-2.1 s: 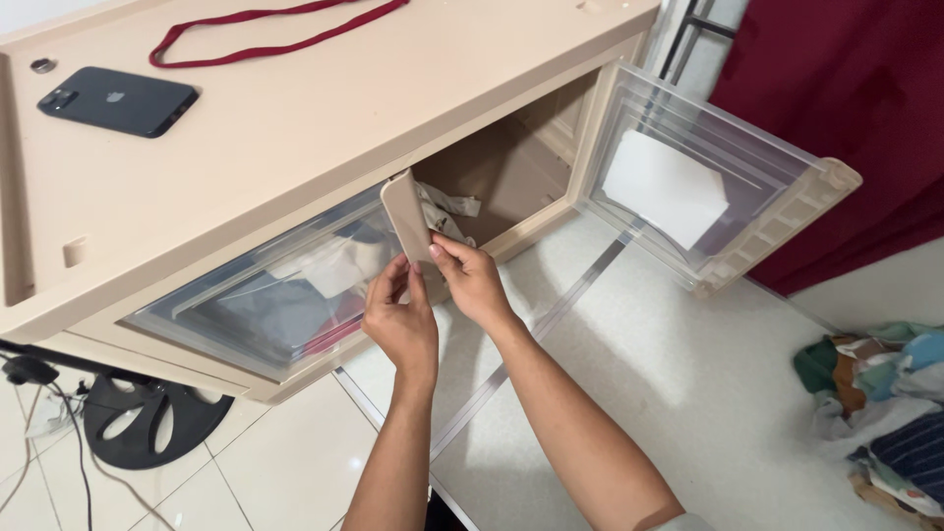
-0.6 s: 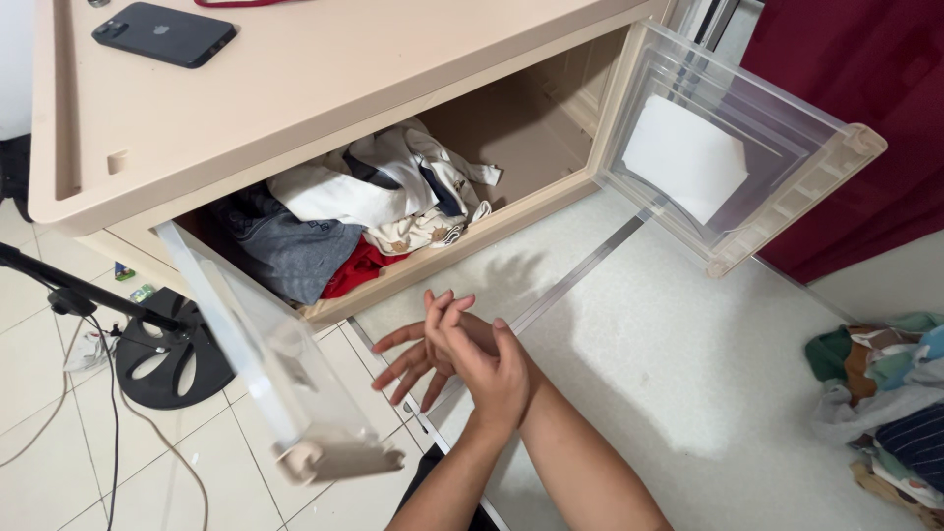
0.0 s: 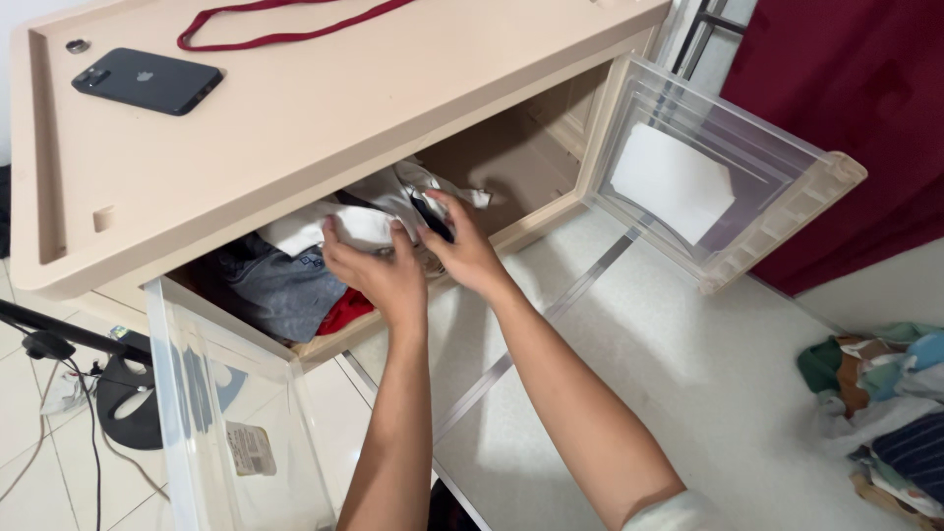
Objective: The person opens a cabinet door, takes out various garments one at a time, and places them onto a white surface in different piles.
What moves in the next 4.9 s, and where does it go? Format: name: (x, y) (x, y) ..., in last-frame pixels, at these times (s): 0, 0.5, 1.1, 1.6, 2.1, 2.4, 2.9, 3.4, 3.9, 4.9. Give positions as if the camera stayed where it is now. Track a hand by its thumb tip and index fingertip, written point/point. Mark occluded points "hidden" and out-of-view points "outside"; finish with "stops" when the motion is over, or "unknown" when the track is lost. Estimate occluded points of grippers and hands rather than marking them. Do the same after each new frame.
white long-sleeved garment: (354, 218) (377, 208) (414, 208) (487, 221) (518, 266) (591, 419) stops
blue embroidered shirt: (280, 288) (280, 288) (280, 288) (280, 288) (280, 288) (280, 288) (352, 259) (403, 261) (473, 266) (574, 285)
left hand: (395, 227)/(325, 222) (393, 230)/(391, 223) (445, 232)/(408, 221) (532, 273)/(520, 240) (548, 349)/(539, 305) (477, 293)/(476, 286) (339, 267)/(313, 260) (484, 249)/(479, 238) (493, 306)/(453, 296) (585, 319)/(565, 313)
right hand: (420, 229)/(429, 191) (405, 227)/(403, 224) (459, 225)/(457, 213) (545, 259)/(559, 220) (558, 333)/(556, 324) (516, 277)/(510, 259) (412, 270)/(415, 247) (549, 211)/(543, 194) (508, 298)/(543, 244) (595, 329)/(622, 302)

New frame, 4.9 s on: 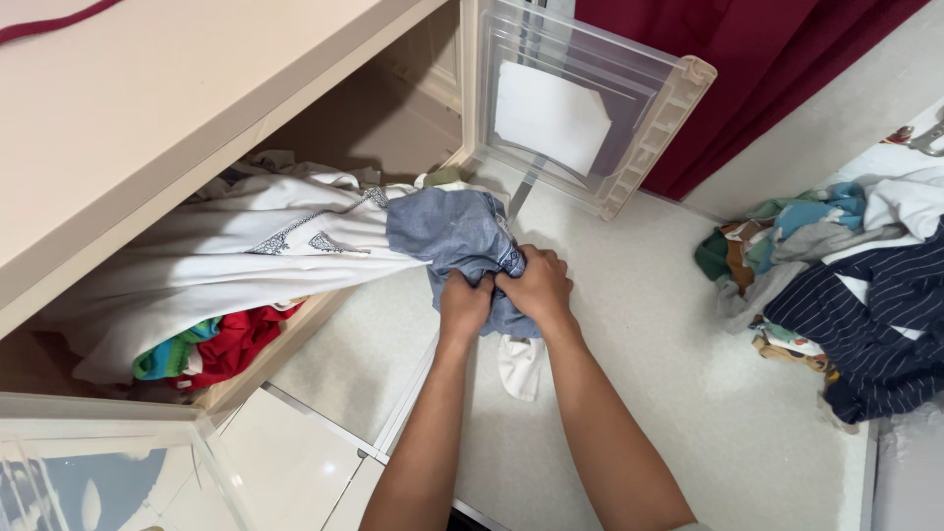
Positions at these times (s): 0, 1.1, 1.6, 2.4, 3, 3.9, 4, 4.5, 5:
blue embroidered shirt: (460, 243) (469, 299) stops
white shirt with grey embroidery: (236, 265) (261, 258) (391, 243) (412, 241) stops
cream sun-print garment: hidden hidden (217, 274) (217, 274) (217, 274) (210, 282) (211, 293) (229, 320) (237, 330)
red printed shirt: (239, 342) (239, 342) (239, 342) (239, 342) (239, 342) (239, 342) (239, 342) (239, 342) (247, 399)
left hand: (488, 272)/(468, 272) (378, 260)/(382, 247) (465, 262)/(476, 274) (467, 282)/(461, 249) (353, 259)/(322, 229) (291, 249)/(273, 236) (310, 239)/(292, 225) (326, 272)/(300, 239) (295, 344)/(254, 335)
right hand: (498, 280)/(518, 247) (380, 232)/(360, 206) (549, 199)/(529, 196) (461, 254)/(459, 238) (371, 223)/(368, 194) (299, 235)/(302, 234) (318, 223)/(314, 219) (328, 247)/(322, 232) (316, 323)/(287, 322)

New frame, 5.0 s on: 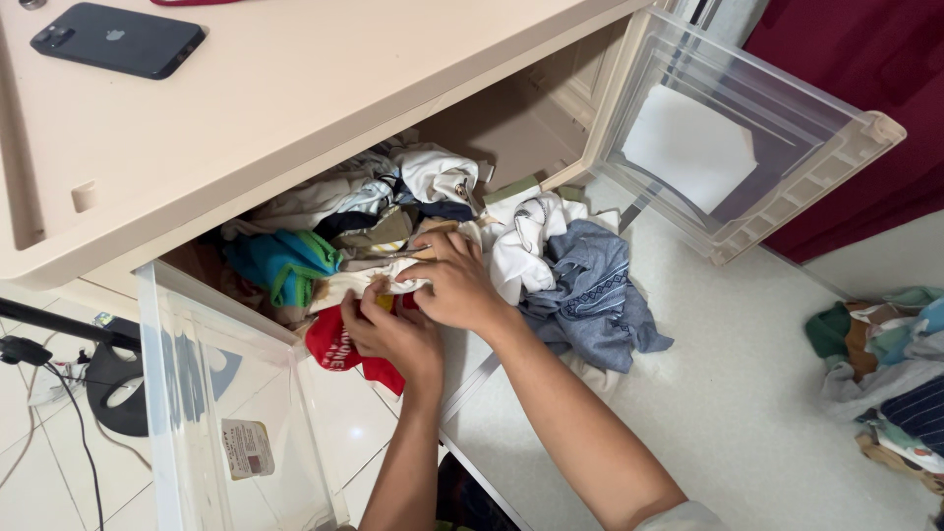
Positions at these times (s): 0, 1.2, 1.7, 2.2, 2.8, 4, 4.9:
white long-sleeved garment: (605, 390) (605, 390) (605, 390) (605, 390) (605, 390) (605, 390) (666, 416)
blue embroidered shirt: (590, 295) (590, 295) (590, 295) (590, 295) (590, 295) (590, 295) (551, 294)
cream sun-print garment: (372, 277) (442, 247) (442, 247) (442, 247) (442, 247) hidden hidden
red printed shirt: (351, 342) (546, 239) (611, 263) (597, 293) (599, 308) (599, 308) hidden
taupe and mustard garment: hidden (478, 248) (478, 248) (478, 248) (488, 237) (559, 245) (644, 279)
left hand: (402, 305)/(374, 287) (531, 213)/(509, 204) (616, 264)/(588, 227) (591, 292)/(576, 254) (449, 259)/(456, 239) (593, 246)/(591, 239) (636, 288)/(601, 263)
right hand: (426, 291)/(402, 283) (528, 221)/(528, 205) (612, 257)/(609, 240) (610, 240)/(599, 232) (478, 242)/(496, 204) (651, 215)/(656, 215) (670, 292)/(685, 260)

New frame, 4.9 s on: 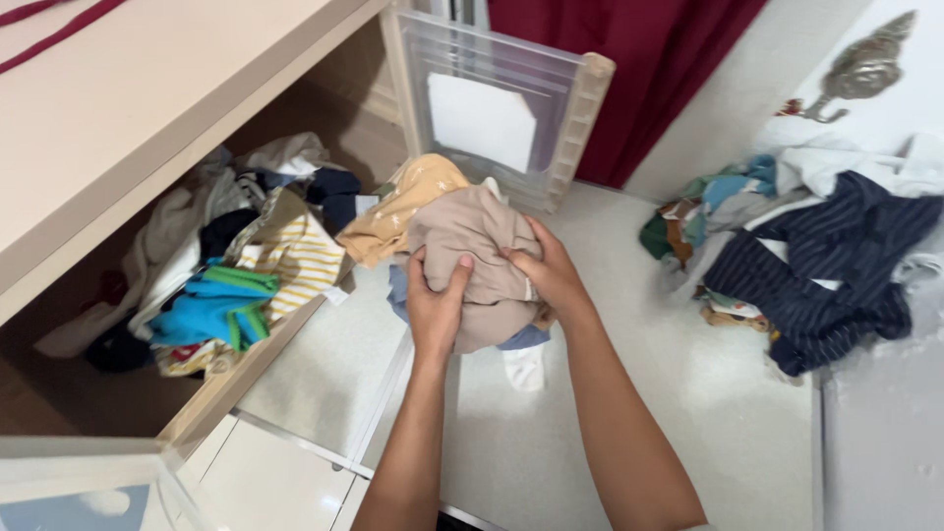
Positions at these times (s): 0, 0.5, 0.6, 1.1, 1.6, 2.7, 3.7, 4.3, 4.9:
white long-sleeved garment: (524, 366) (656, 351) (663, 335) hidden hidden hidden hidden hidden hidden
blue embroidered shirt: (401, 292) (562, 255) (573, 243) (710, 163) (685, 176) stops
taupe and mustard garment: (465, 251) (671, 233) (686, 219) (664, 192) (651, 201) (629, 226) (608, 231) stops
turquoise garment with green trim: (214, 307) (214, 307) (214, 307) (214, 307) (214, 307) (214, 307) (214, 307) (190, 312) (214, 294)
yellow-striped garment: (295, 254) (295, 254) (295, 254) (295, 254) (295, 254) (295, 254) (295, 254) (277, 257) (256, 265)
left hand: (467, 260)/(436, 246) (663, 262)/(644, 223) (673, 244)/(661, 204) (650, 213)/(642, 191) (668, 201)/(654, 177) (647, 192)/(652, 170) (470, 340)/(476, 330) (265, 289)/(182, 260) (215, 281)/(203, 278)
right hand: (503, 251)/(510, 217) (717, 259)/(740, 219) (730, 248)/(761, 216) (689, 235)/(743, 202) (684, 205)/(702, 178) (670, 212)/(686, 190) (446, 308)/(421, 307) (293, 264)/(279, 195) (257, 296)/(235, 235)

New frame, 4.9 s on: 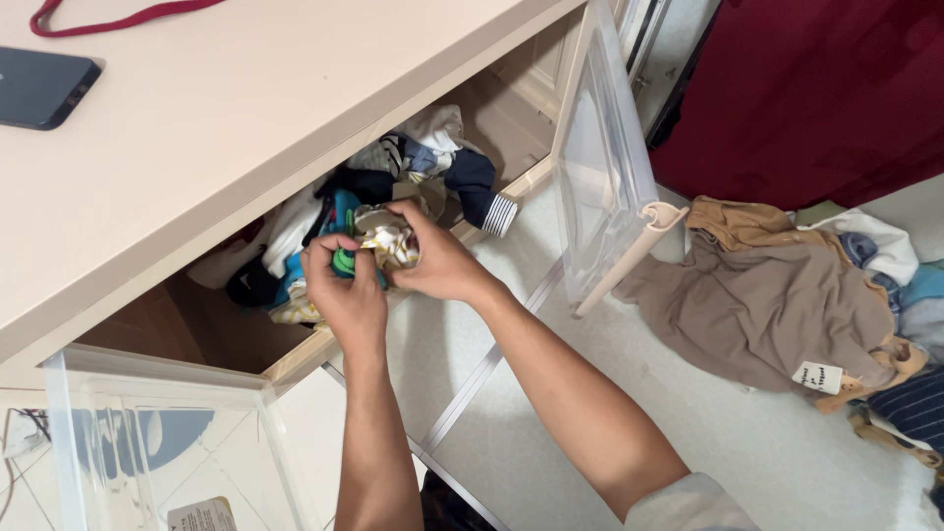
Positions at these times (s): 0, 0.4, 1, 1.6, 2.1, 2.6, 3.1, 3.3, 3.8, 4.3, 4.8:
turquoise garment with green trim: (339, 254) (371, 227) (433, 281) (434, 295) (435, 294) (531, 313) (533, 346) stops
yellow-striped garment: (388, 239) (448, 230) (510, 235) (408, 342) stops
white polo with black collar: (288, 236) (288, 236) (288, 236) (321, 236) (344, 222) (463, 219) (493, 238) (475, 272) stops
red garment with white stripes: hidden hidden (415, 212) (415, 212) (418, 215) (546, 257) (547, 280) stops
black-and-white striped garment: hidden hidden (428, 222) (428, 222) (428, 222) (428, 222) (428, 222) (428, 222) (391, 177) (387, 187) (546, 249)
pale blue striped garment: hidden hidden hidden hidden hidden (358, 187) (358, 187) (358, 187) (348, 201) (381, 213) (381, 213)
left hand: (361, 252)/(353, 248) (432, 242)/(426, 246) (521, 287)/(509, 276) (395, 218)/(333, 197) (388, 220)/(385, 223) (538, 246)/(524, 231) (530, 271)/(529, 256) (465, 232)/(461, 213) (386, 221)/(326, 198) (335, 211)/(299, 209) (458, 234)/(432, 212)
right hand: (389, 274)/(385, 209) (445, 236)/(456, 202) (537, 295)/(532, 263) (421, 254)/(431, 193) (436, 246)/(426, 218) (569, 253)/(558, 215) (531, 256)/(534, 248) (501, 229)/(505, 198) (405, 223)/(424, 162) (433, 178)/(434, 175) (562, 182)/(565, 178)

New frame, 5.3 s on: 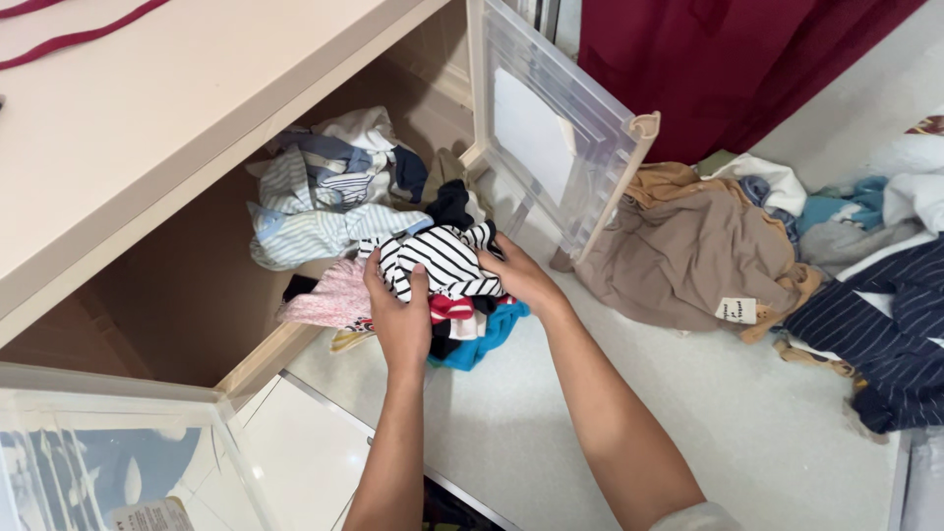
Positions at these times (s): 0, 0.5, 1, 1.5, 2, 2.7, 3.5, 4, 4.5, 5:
turquoise garment with green trim: (479, 339) (580, 377) (713, 468) (640, 469) (742, 348) (764, 296) stops
white polo with black collar: (465, 327) (544, 389) (685, 459) (661, 455) (797, 349) (791, 264) (768, 261) (756, 256) (769, 260) (769, 260)
red garment with white stripes: (450, 308) (538, 370) (685, 433) (673, 428) (814, 313) (836, 216) (814, 182) (788, 188) (768, 205) (768, 205)
black-and-white striped garment: (440, 261) (527, 295) (703, 361) (700, 363) (862, 216) (828, 159) (796, 152) (795, 168) stops
pink patterned garment: (332, 298) (407, 297) (551, 341) (545, 357) (680, 225) (657, 201) stops
pale blue striped garment: (322, 229) (322, 229) (322, 229) (322, 229) (322, 229) (322, 229) (322, 229) (322, 229) (322, 229) (287, 226)
left hand: (419, 269)/(378, 251) (485, 303)/(453, 274) (662, 356)/(627, 312) (689, 381)/(647, 313) (860, 244)/(796, 161) (862, 180)/(791, 156) (830, 188)/(825, 168) (795, 194)/(805, 164) (639, 262)/(655, 234) (376, 200)/(343, 161)
right hand: (478, 250)/(480, 235) (556, 285)/(553, 251) (730, 359)/(749, 326) (723, 390)/(734, 364) (915, 271)/(896, 246) (938, 194)/outside (859, 193)/(870, 174) (814, 216)/(838, 199) (696, 229)/(706, 199) (425, 192)/(427, 152)

